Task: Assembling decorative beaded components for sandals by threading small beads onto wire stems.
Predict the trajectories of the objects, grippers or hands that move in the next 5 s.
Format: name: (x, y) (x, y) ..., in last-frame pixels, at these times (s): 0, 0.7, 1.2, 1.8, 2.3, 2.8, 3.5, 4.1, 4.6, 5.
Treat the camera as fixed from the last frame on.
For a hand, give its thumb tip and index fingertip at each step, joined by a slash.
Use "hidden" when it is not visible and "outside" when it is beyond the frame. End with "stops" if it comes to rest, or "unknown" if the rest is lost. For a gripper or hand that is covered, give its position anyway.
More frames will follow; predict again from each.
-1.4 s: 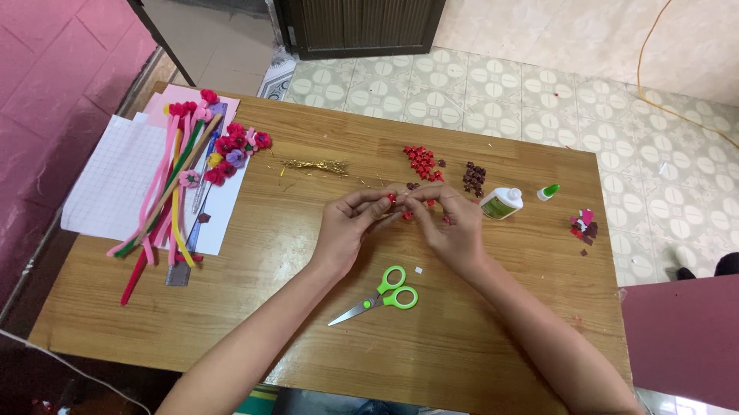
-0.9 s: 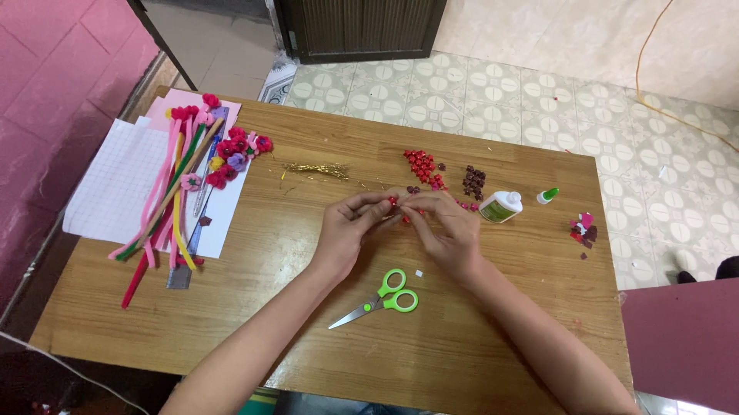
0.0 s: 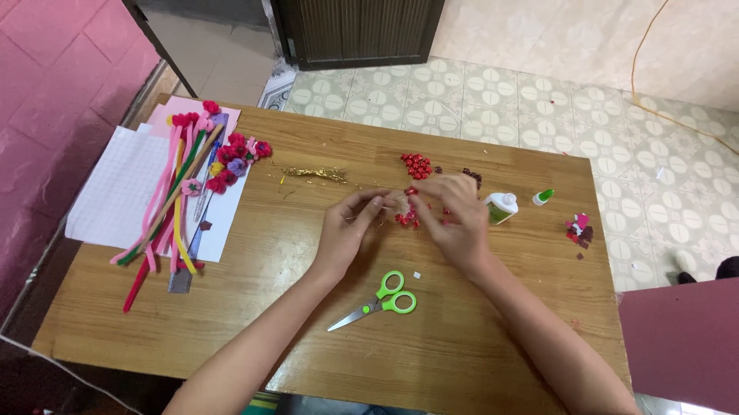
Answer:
wire stem with red bead: (410, 191) (459, 179) (430, 183) (398, 174) (393, 186) stops
thin gold wire stem: hidden hidden hidden hidden hidden hidden hidden hidden (353, 189) (378, 204)
left hand: (382, 199)/(387, 189) (389, 235)/(382, 181) (393, 226)/(389, 177) (395, 226)/(382, 172) (394, 227)/(375, 171) (396, 231)/(379, 176) (327, 186)/(322, 182) (305, 185)/(313, 175) (336, 174)/(344, 172) (394, 215)/(410, 211)
right hand: (412, 198)/(411, 187) (461, 182)/(461, 176) (435, 186)/(435, 181) (399, 178)/(401, 174) (401, 173)/(398, 170) (434, 164)/(450, 184) (548, 165)/(538, 185) (520, 181)/(514, 194) (450, 186)/(441, 173) (402, 207)/(399, 196)

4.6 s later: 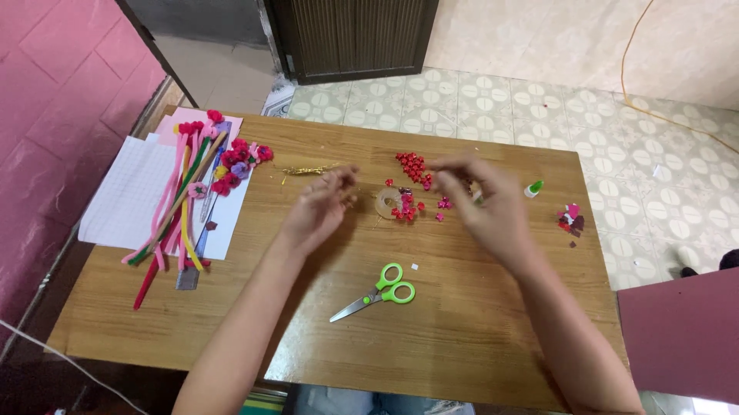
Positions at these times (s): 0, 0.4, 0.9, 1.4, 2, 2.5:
thin gold wire stem: (350, 188) (374, 200) (526, 136) (726, 92) (686, 99) (490, 150)
left hand: (334, 174)/(341, 172) (390, 210)/(405, 206) (417, 202)/(422, 192) (452, 181)/(449, 183) (446, 184)/(456, 187) (416, 200)/(421, 182)
right hand: (438, 176)/(430, 164) (396, 200)/(392, 190) (536, 129)/(533, 124) (715, 103)/(710, 109) (684, 108)/(683, 107) (490, 160)/(492, 154)

